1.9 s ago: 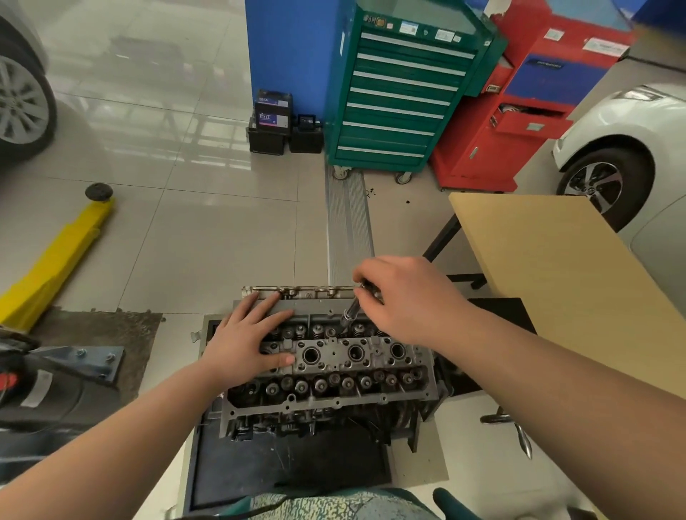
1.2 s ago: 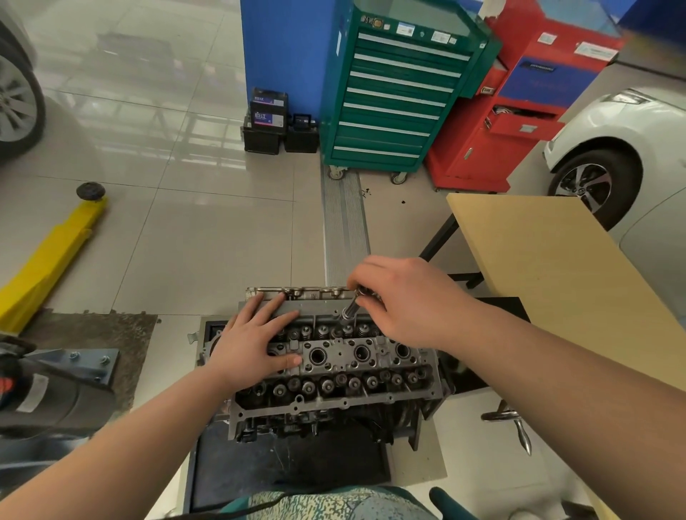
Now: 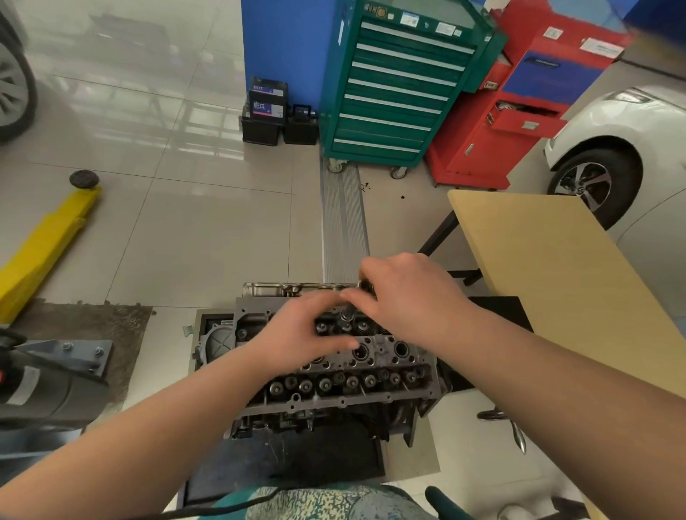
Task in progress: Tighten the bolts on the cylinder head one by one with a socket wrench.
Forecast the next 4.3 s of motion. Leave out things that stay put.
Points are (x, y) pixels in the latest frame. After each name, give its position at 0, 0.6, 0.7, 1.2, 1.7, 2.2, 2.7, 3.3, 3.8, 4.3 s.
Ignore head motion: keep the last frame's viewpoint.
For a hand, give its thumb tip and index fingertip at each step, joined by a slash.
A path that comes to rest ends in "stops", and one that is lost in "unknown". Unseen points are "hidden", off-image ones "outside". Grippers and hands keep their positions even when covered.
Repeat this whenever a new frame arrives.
metal socket wrench extension: (355, 300) (367, 287) (369, 285) (369, 289) (366, 287) (373, 286) (365, 286) (369, 290) (368, 295) (371, 287)
left hand: (358, 337)/(357, 302) (368, 308)/(368, 301) (372, 315)/(370, 300) (366, 308)/(365, 295) (368, 305)/(362, 283) (370, 315)/(372, 283) (365, 307)/(365, 297) (364, 320)/(370, 296) (360, 311)/(362, 305) (362, 316)/(371, 293)
right hand: (339, 287)/(366, 283) (359, 291)/(357, 273) (355, 285)/(372, 280) (345, 300)/(368, 281) (372, 300)/(361, 281) (352, 286)/(395, 291) (352, 303)/(361, 280) (351, 289)/(382, 285) (350, 306)/(364, 281) (359, 293)/(380, 286)

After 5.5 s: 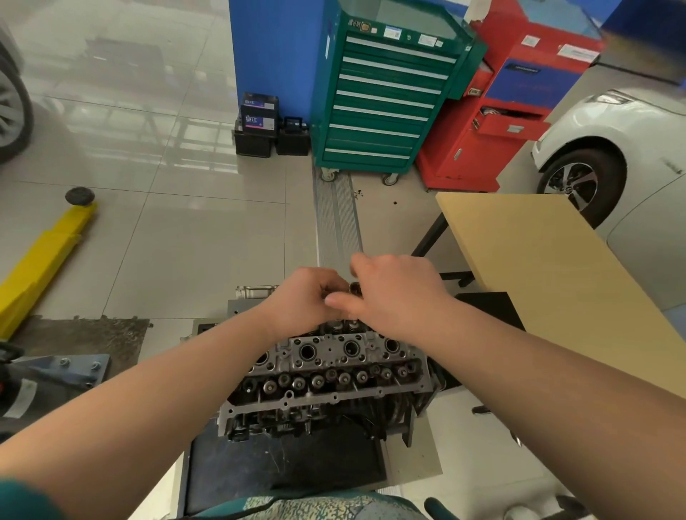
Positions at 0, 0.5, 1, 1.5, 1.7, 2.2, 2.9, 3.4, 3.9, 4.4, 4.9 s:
metal socket wrench extension: (354, 289) (349, 292) (355, 288) (357, 288) (349, 293) (352, 291) (353, 290) (350, 292) (349, 289) (300, 293) (291, 295)
left hand: (348, 312)/(349, 303) (350, 306)/(357, 294) (356, 320)/(358, 297) (349, 309)/(356, 300) (352, 316)/(355, 302) (349, 315)/(350, 304) (354, 320)/(350, 309) (351, 318)/(337, 316) (308, 290)/(315, 272) (270, 333)/(266, 297) (270, 335)/(272, 307)
right hand: (328, 293)/(358, 279) (353, 298)/(350, 281) (332, 286)/(367, 284) (334, 291)/(356, 273) (348, 292)/(361, 279) (323, 300)/(359, 288) (324, 296)/(353, 283) (338, 297)/(344, 281) (346, 274)/(354, 269) (308, 283)/(298, 266) (308, 293)/(284, 270)

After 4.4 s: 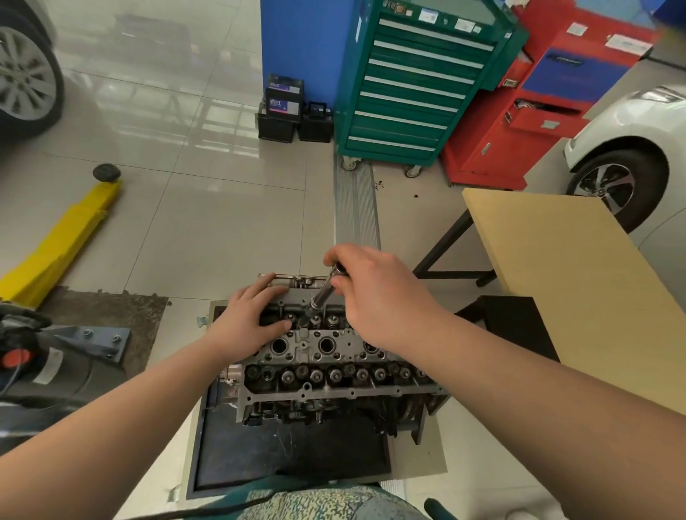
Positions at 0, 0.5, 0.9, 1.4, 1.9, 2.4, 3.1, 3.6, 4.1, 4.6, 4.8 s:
metal socket wrench extension: (327, 287) (318, 288) (313, 291) (324, 277) (320, 281) (325, 275) (328, 282) stops
left hand: (290, 323)/(287, 286) (290, 325)/(293, 297) (306, 325)/(305, 318) (320, 303)/(328, 300) (330, 300)/(321, 295) (331, 301)/(330, 288) (331, 309)/(326, 291) (317, 306)/(315, 297) (329, 310)/(326, 293) (312, 301)/(312, 299) (327, 310)/(324, 290)
right hand: (336, 277)/(326, 259) (335, 287)/(312, 262) (304, 279)/(316, 268) (305, 277)/(306, 259) (322, 291)/(320, 275) (304, 279)/(341, 273) (298, 286)/(339, 273) (307, 291)/(305, 267) (302, 280)/(336, 273) (297, 300)/(310, 273) (301, 284)/(334, 276)

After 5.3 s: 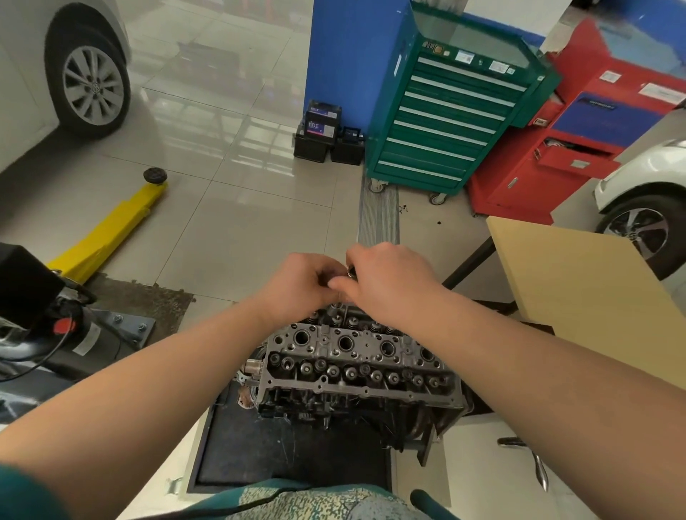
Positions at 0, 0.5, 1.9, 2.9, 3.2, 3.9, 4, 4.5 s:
right hand: (328, 278)/(349, 263) (336, 280)/(348, 264) (328, 286)/(346, 271) (321, 283)/(357, 273) (326, 275)/(359, 271) (343, 280)/(354, 270) (334, 273)/(360, 276) (328, 274)/(360, 273)

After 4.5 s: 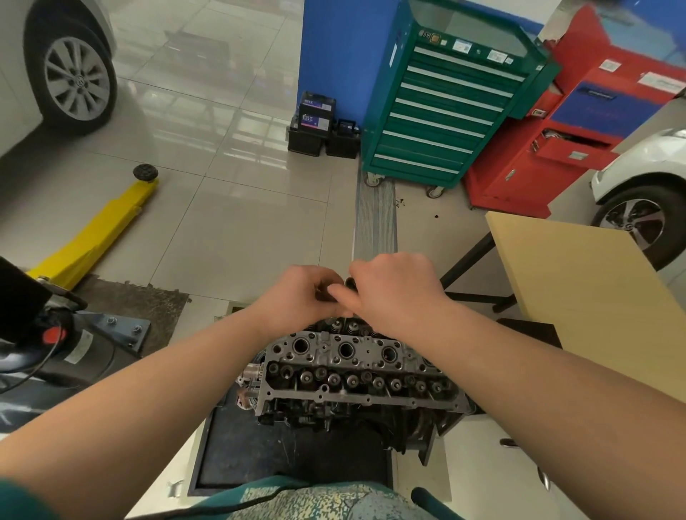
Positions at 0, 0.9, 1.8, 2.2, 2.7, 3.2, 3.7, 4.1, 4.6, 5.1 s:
metal socket wrench extension: (349, 286) (340, 294) (350, 289) (337, 298) (307, 272) (293, 272) (283, 274) (284, 281) (282, 287) (278, 281)
left hand: (345, 309)/(343, 298) (349, 314)/(344, 307) (344, 314)/(345, 313) (345, 316)/(335, 313) (306, 291)/(298, 288) (295, 294)/(292, 289) (284, 298)/(279, 300) (286, 298)/(290, 291) (284, 302)/(283, 299) (279, 303)/(281, 298)
right hand: (328, 283)/(361, 281) (334, 288)/(346, 277) (323, 291)/(364, 287) (329, 290)/(348, 282) (299, 259)/(301, 245) (283, 259)/(284, 247) (265, 273)/(270, 257) (280, 273)/(272, 263) (280, 282)/(269, 270) (276, 289)/(267, 264)

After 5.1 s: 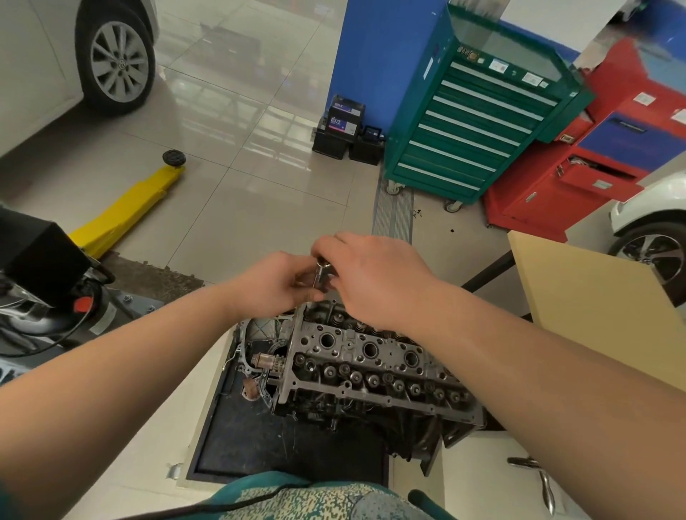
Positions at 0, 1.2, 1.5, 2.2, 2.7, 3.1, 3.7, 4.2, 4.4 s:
left hand: (316, 296)/(320, 291) (330, 300)/(320, 296) (326, 296)/(324, 292) (326, 293)/(329, 289) (321, 295)/(327, 285) (316, 290)/(318, 286) (330, 296)/(328, 289) (321, 293)/(317, 290) (329, 302)/(331, 290)
right hand: (324, 281)/(318, 256) (309, 267)/(345, 268) (317, 269)/(340, 263) (321, 269)/(343, 263) (307, 268)/(338, 259) (311, 287)/(320, 263) (310, 274)/(346, 266) (320, 291)/(319, 266) (307, 274)/(347, 271)

